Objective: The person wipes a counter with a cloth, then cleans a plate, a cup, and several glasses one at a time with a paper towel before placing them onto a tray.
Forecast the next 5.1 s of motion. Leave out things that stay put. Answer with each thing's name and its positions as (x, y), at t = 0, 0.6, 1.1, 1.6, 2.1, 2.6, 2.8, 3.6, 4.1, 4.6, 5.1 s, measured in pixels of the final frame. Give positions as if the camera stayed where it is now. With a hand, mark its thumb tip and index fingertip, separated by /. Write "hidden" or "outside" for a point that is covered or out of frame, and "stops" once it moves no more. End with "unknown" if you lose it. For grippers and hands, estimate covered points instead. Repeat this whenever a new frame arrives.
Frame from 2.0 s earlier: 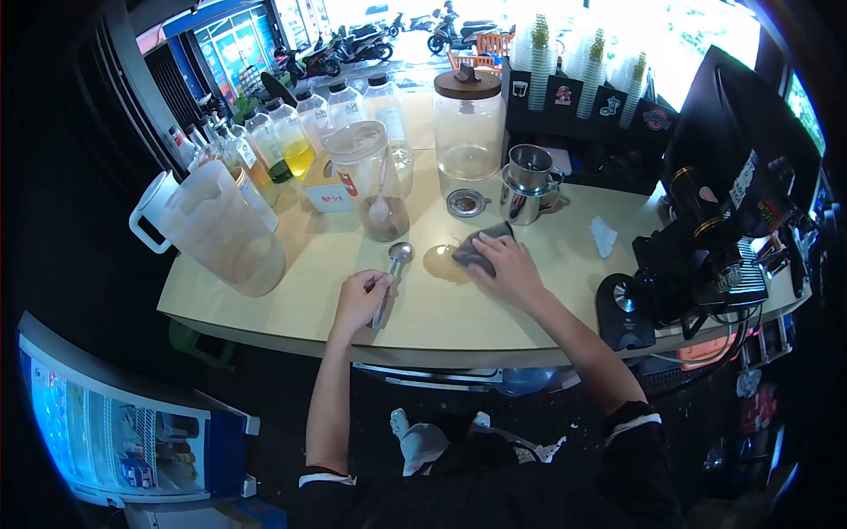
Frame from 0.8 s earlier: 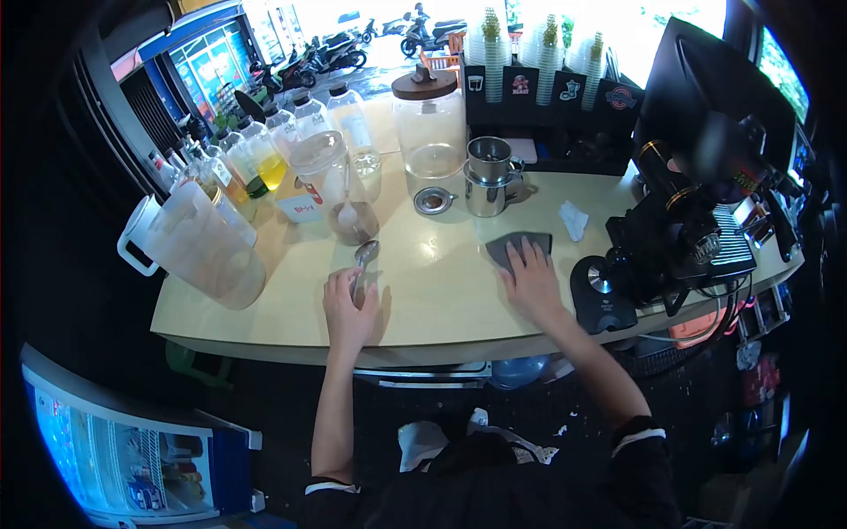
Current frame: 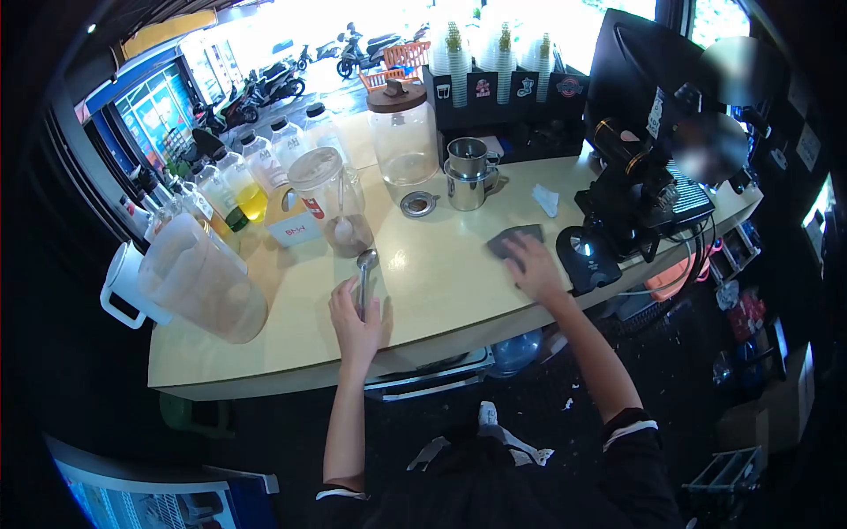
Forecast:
grey cloth: (515, 242) (419, 336) (488, 372) (638, 418) (710, 419) (724, 411) (728, 440) (717, 434) (709, 482) (737, 503) (746, 492)
left hand: (372, 296)/(354, 276) (384, 329)/(369, 306) (465, 357)/(468, 343) (620, 414)/(625, 380) (692, 389)/(693, 383) (704, 397)/(711, 392) (709, 429)/(718, 431) (707, 429)/(719, 418) (707, 473)/(707, 473) (730, 505)/(734, 505) (750, 487)/(747, 492)
right hand: (509, 258)/(506, 236) (426, 352)/(419, 339) (527, 353)/(509, 339) (661, 405)/(656, 398) (738, 416)/(732, 415) (740, 427)/(745, 419) (735, 424)/(743, 415) (700, 447)/(728, 424) (715, 488)/(716, 487) (737, 513)/(745, 513) (738, 505)/(734, 503)

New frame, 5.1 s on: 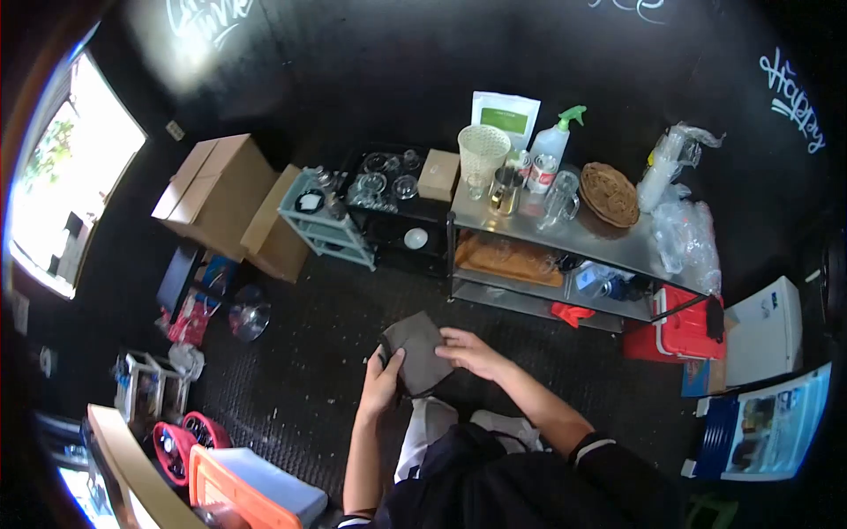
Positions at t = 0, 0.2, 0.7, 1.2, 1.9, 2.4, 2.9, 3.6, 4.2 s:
grey cloth: (416, 352) (436, 312) (542, 217) (537, 207) (533, 218) (533, 218) (533, 218) hidden hidden
left hand: (402, 347)/(406, 335) (416, 310)/(415, 308) (526, 214)/(517, 196) (520, 246)/(528, 219) (434, 287)/(431, 289) (336, 375)/(340, 374) (264, 240)/(262, 234) (262, 182)/(278, 183) (276, 201)/(281, 203)
right hand: (442, 341)/(432, 334) (456, 313)/(456, 303) (554, 239)/(561, 228) (529, 230)/(537, 212) (503, 307)/(511, 314) (470, 350)/(480, 355) (286, 259)/(289, 268) (256, 182)/(258, 173) (305, 203)/(305, 196)

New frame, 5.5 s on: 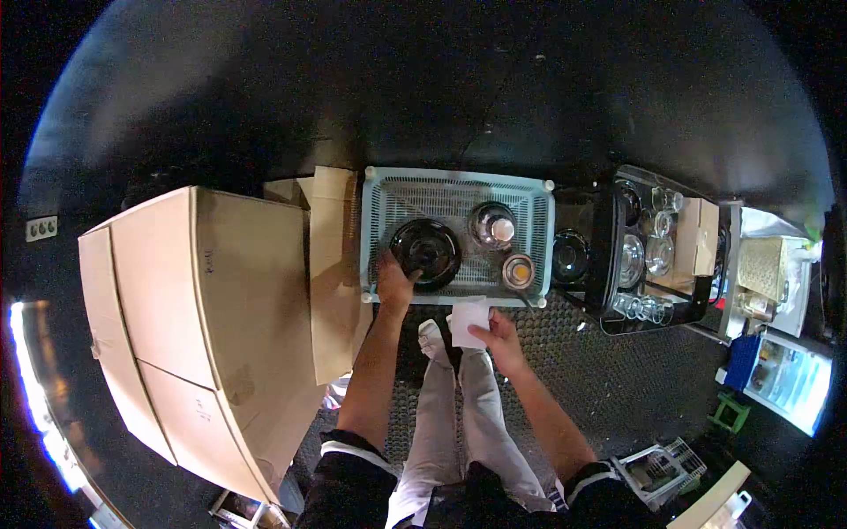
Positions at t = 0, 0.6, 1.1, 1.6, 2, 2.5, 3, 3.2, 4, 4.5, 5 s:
white paper towel: (468, 324) (470, 331) (478, 341) (483, 358) (594, 466) hidden hidden outside hidden hidden outside
black saucer: (425, 254) (425, 253) (426, 255) (479, 371) (536, 500) (690, 521) outside outside outside (700, 527) outside
left hand: (420, 268)/(388, 239) (397, 261)/(384, 248) (392, 254)/(387, 254) (421, 377)/(429, 338) outside/(422, 475) unknown
right hand: (471, 324)/(479, 321) (472, 333)/(473, 323) (481, 345)/(484, 330) (508, 391)/(498, 357) (565, 516)/(646, 506) unknown

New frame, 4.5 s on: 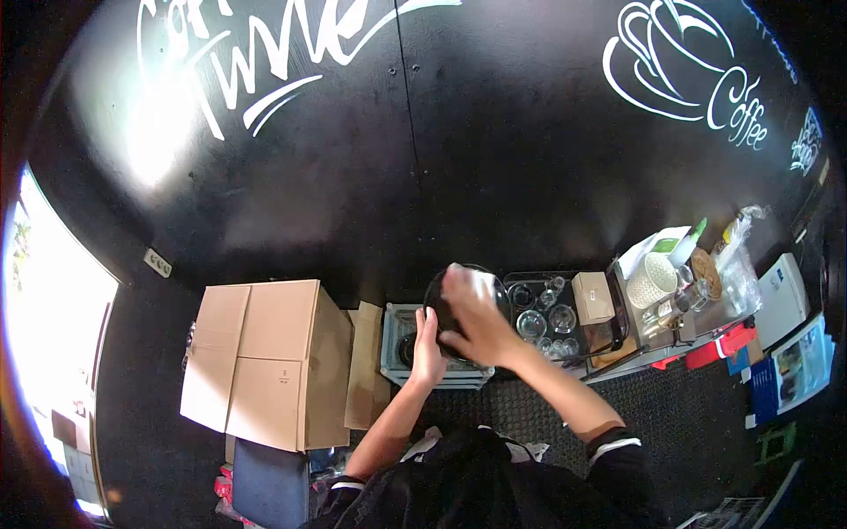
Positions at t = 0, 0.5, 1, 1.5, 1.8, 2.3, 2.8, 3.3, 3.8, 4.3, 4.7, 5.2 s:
white paper towel: (474, 286) (466, 329) (529, 296) (463, 284) (454, 294) (484, 309) (471, 323) (491, 266) (526, 270) (499, 321) (509, 307) (448, 297)
black saucer: (466, 309) (451, 328) (470, 323) (483, 310) (467, 298) (457, 301) (462, 294) (488, 315) (472, 285) (482, 312) (483, 328) (405, 349)
left hand: (425, 306)/(422, 304) (406, 306)/(429, 307) (422, 305)/(440, 301) (442, 309)/(454, 297) (427, 298)/(444, 287) (416, 297)/(438, 287) (414, 298)/(444, 290) (453, 304)/(477, 297) (424, 298)/(447, 281) (442, 307)/(465, 305) (457, 322)/(438, 310) (365, 356)/(376, 344)
right hand: (445, 333)/(451, 281) (468, 356)/(443, 339) (505, 303)/(498, 282) (458, 305)/(443, 282) (446, 322)/(433, 289) (493, 313)/(479, 298) (471, 353)/(458, 345) (485, 279)/(485, 254) (533, 287)/(522, 265) (506, 346)/(487, 322) (516, 323)/(511, 309) (442, 320)/(440, 296)

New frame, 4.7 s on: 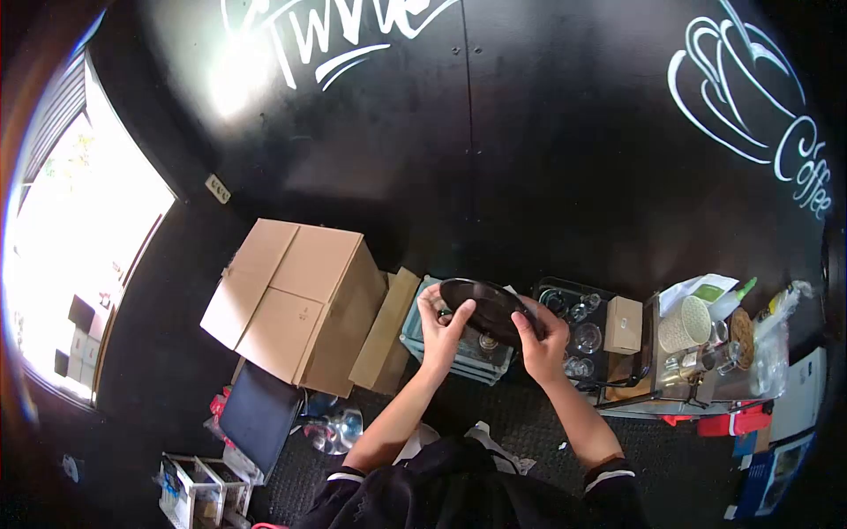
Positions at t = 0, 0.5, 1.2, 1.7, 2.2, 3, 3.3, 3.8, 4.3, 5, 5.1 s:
white paper towel: (512, 294) (465, 273) (322, 317) (330, 314) (394, 322) (460, 358) (455, 360) (434, 311) (398, 282) (397, 280) (382, 269)
black saucer: (487, 311) (414, 313) (317, 302) stops
black plate: (432, 325) (432, 325) (432, 325) (432, 325) (432, 325) (444, 330) (444, 323) (424, 327) (397, 303) (383, 289) (394, 288)
left hand: (461, 296)/(449, 281) (373, 307)/(388, 300) (292, 299)/(299, 299) (292, 300)/(286, 299) (373, 305)/(371, 295) (430, 327)/(422, 318) (430, 314)/(428, 317) (402, 315)/(408, 321) (363, 287)/(383, 282) (345, 274)/(373, 269) (352, 272)/(374, 265)
right hand: (514, 312)/(514, 297) (454, 294)/(458, 271) (326, 315)/(319, 310) (332, 313)/(332, 312) (402, 325)/(405, 323) (461, 357)/(464, 357) (456, 358)/(458, 358) (441, 322)/(438, 302) (389, 301)/(401, 268) (377, 324)/(394, 279) (360, 317)/(377, 270)

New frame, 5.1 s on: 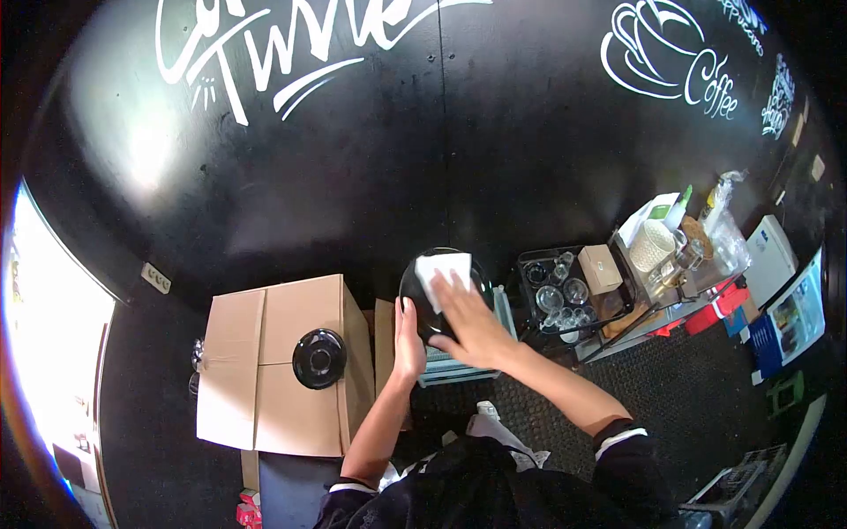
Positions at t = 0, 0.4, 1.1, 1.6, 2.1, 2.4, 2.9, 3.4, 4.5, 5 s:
white paper towel: (443, 275) (421, 283) (455, 307) (436, 321) (427, 333) (433, 342) (499, 270) (418, 280) (416, 314) (403, 291)
black plate: (445, 296) (441, 300) (426, 317) (431, 298) (441, 316) (426, 328) (446, 307) (456, 301) (431, 301) (430, 335)
left hand: (398, 296)/(407, 284) (397, 301)/(400, 295) (375, 310)/(386, 296) (399, 304)/(421, 301) (392, 302)/(419, 300) (362, 296)/(395, 276) (407, 316)/(419, 318) (410, 299)/(428, 292) (388, 302)/(406, 297) (390, 316)/(414, 327)
right hand: (434, 334)/(440, 278) (436, 291)/(428, 279) (444, 349)/(451, 293) (455, 339)/(432, 318) (440, 382)/(419, 335) (450, 357)/(437, 351) (480, 293)/(479, 268) (427, 307)/(406, 286) (437, 341)/(415, 330) (427, 304)/(405, 288)

